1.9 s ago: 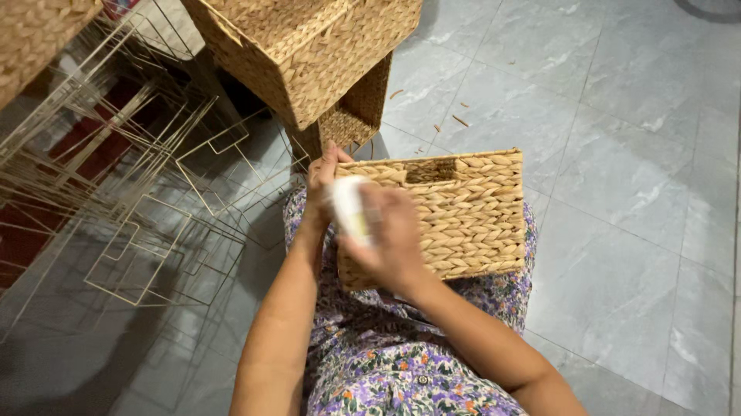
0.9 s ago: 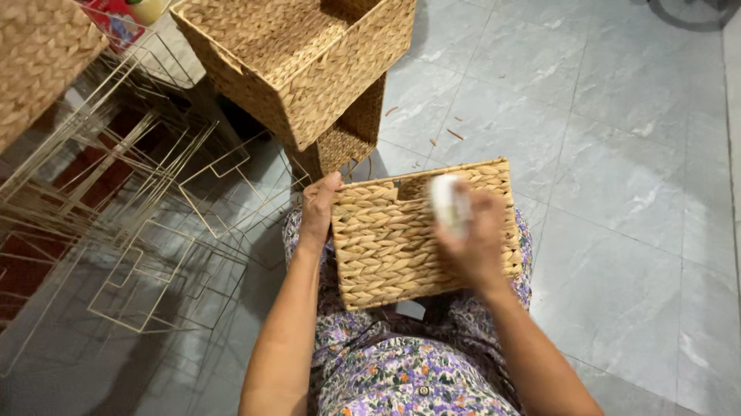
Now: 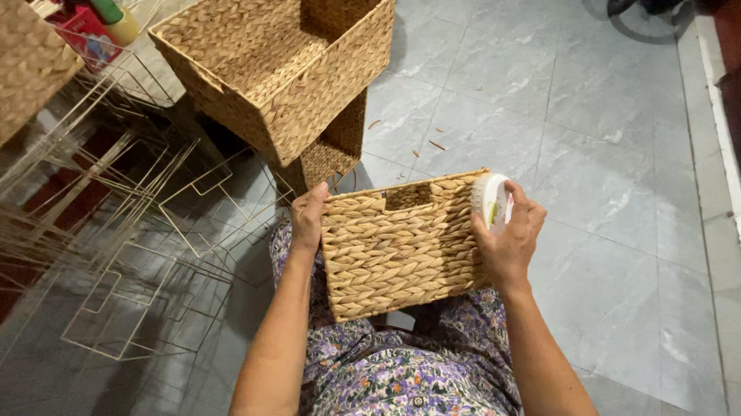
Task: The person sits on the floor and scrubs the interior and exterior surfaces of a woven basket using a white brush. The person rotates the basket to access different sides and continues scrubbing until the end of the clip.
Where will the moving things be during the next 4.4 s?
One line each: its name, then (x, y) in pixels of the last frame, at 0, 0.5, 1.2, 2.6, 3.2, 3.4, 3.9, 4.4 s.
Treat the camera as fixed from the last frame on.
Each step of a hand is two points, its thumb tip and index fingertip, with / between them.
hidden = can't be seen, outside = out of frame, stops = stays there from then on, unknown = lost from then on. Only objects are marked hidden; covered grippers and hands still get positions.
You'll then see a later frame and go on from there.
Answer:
white scrub brush: (491, 202) (334, 249) (319, 244) (440, 247) (485, 233) (446, 247) (396, 257) (380, 263)
left hand: (321, 187)/(327, 206) (312, 186)/(328, 205) (304, 187)/(324, 204) (308, 184)/(323, 205) (310, 181)/(324, 202) (306, 181)/(322, 203) stops
right hand: (476, 216)/(510, 184) (334, 274)/(338, 223) (316, 272)/(321, 220) (426, 265)/(450, 224) (468, 251)/(495, 215) (434, 260)/(456, 222) (392, 283)/(401, 233) (378, 285)/(385, 237)

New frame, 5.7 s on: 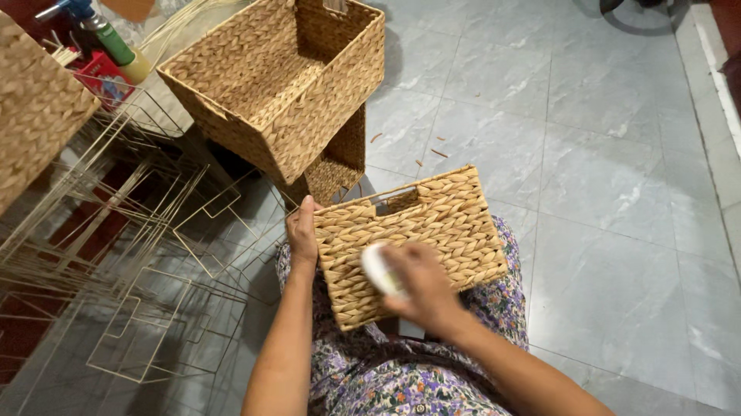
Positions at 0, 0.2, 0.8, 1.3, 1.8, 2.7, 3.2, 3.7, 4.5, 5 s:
white scrub brush: (383, 272) (467, 235) (346, 282) (431, 251) (383, 271) (411, 223) (363, 224) (389, 239) (480, 203) (478, 253)
left hand: (307, 199)/(324, 216) (308, 198)/(325, 216) (306, 198)/(324, 216) (306, 197)/(324, 217) (304, 199)/(323, 216) (305, 199)/(324, 215) (302, 199)/(321, 213) (306, 200)/(325, 216) (306, 197)/(324, 214) (329, 190)/(332, 192)
right hand: (387, 298)/(383, 249) (460, 256)/(478, 215) (353, 309)/(346, 260) (425, 269)/(437, 227) (385, 298)/(381, 247) (400, 248)/(410, 203) (360, 249)/(364, 199) (390, 263)/(391, 213) (462, 220)/(487, 183) (466, 269)/(489, 231)

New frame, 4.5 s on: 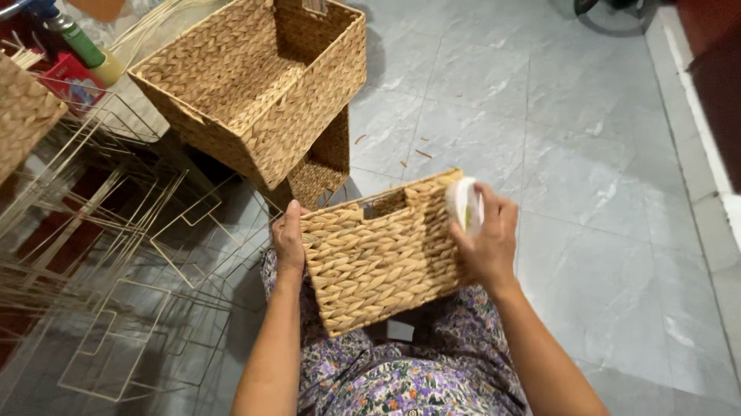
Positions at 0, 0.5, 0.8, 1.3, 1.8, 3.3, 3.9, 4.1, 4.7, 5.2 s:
woven rectangular basket: (394, 251) (398, 245) (396, 247) (361, 254) (423, 249) (402, 259) (402, 255) (405, 258) stops
white scrub brush: (467, 206) (466, 257) (474, 259) (528, 236) (605, 225) (433, 213) (511, 191) (365, 228) (493, 200) (343, 242)
left hand: (291, 202)/(310, 219) (314, 195)/(317, 197) (435, 173)/(425, 181) (385, 173)/(380, 185) (247, 186)/(269, 211) (269, 201)/(282, 219) (270, 198)/(284, 213) stops
right hand: (449, 224)/(473, 186) (453, 272)/(476, 234) (463, 275)/(491, 237) (533, 240)/(542, 210) (614, 232)/(591, 204) (420, 223)/(445, 186) (490, 197)/(534, 170) (356, 246)/(371, 200) (472, 212)/(507, 180) (340, 269)/(342, 219)

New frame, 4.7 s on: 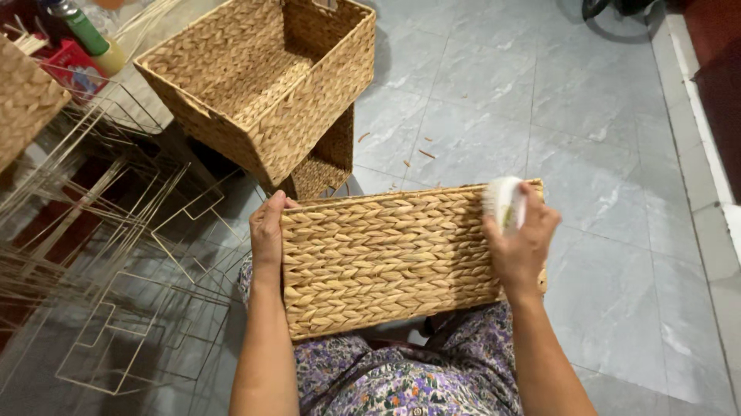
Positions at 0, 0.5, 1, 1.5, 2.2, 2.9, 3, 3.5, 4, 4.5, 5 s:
white scrub brush: (505, 206) (354, 243) (488, 224) (549, 228) (534, 254) (349, 285) (398, 267) (325, 288) (440, 257) (302, 267) (431, 227)
right hand: (483, 216)/(520, 185) (349, 270)/(355, 220) (471, 237)/(507, 205) (528, 234)/(569, 210) (517, 262)/(556, 235) (354, 317)/(349, 264) (393, 290)/(400, 242) (329, 318)/(327, 268) (429, 276)/(448, 232) (307, 292)/(304, 239) (419, 242)/(445, 202)

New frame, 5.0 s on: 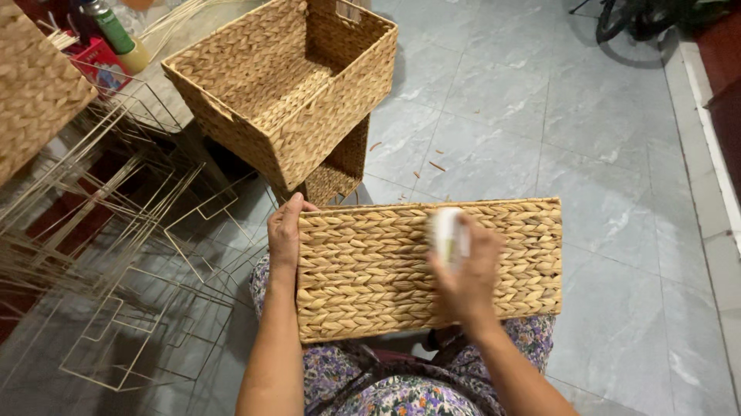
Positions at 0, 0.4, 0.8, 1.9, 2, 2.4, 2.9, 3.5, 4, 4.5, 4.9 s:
white scrub brush: (448, 238) (335, 240) (463, 220) (451, 224) (461, 221) (503, 211) (309, 242) (437, 232) (410, 256) (460, 255) (533, 247)
right hand: (435, 253)/(463, 215) (334, 269)/(338, 214) (445, 232)/(478, 195) (441, 240)/(469, 204) (447, 237)/(475, 200) (486, 220)/(524, 194) (312, 272)/(317, 216) (421, 244)/(451, 209) (401, 278)/(415, 232) (446, 272)/(479, 233) (513, 252)/(553, 229)

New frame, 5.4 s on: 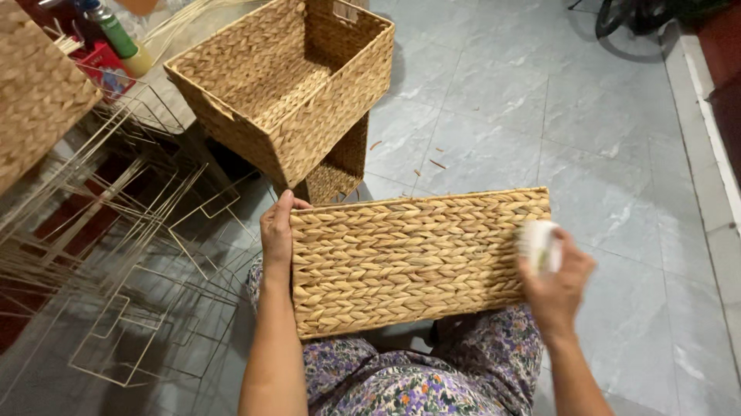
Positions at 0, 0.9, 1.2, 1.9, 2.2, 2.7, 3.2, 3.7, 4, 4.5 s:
woven rectangular basket: (424, 262) (424, 262) (424, 264) (427, 263) (427, 261) (421, 255) (451, 244) (437, 267) (425, 270) (419, 270)
white scrub brush: (538, 248) (365, 283) (435, 269) (515, 262) (466, 276) (558, 267) (643, 266) (553, 297) (516, 280) (430, 232)
left hand: (286, 195)/(307, 211) (291, 196)/(311, 213) (290, 198)/(311, 215) (305, 193)/(322, 209) (350, 196)/(341, 206) (517, 187)/(501, 194) (500, 169)/(498, 180) (356, 196)/(363, 219) (344, 213)/(349, 226) (327, 227)/(325, 243)
right hand: (522, 258)/(559, 234) (367, 314)/(367, 262) (420, 291)/(436, 245) (500, 272)/(532, 241) (452, 292)/(478, 251) (541, 278)/(581, 251) (658, 270)/(668, 249) (567, 300)/(574, 270) (505, 284)/(537, 252) (421, 250)/(435, 205)

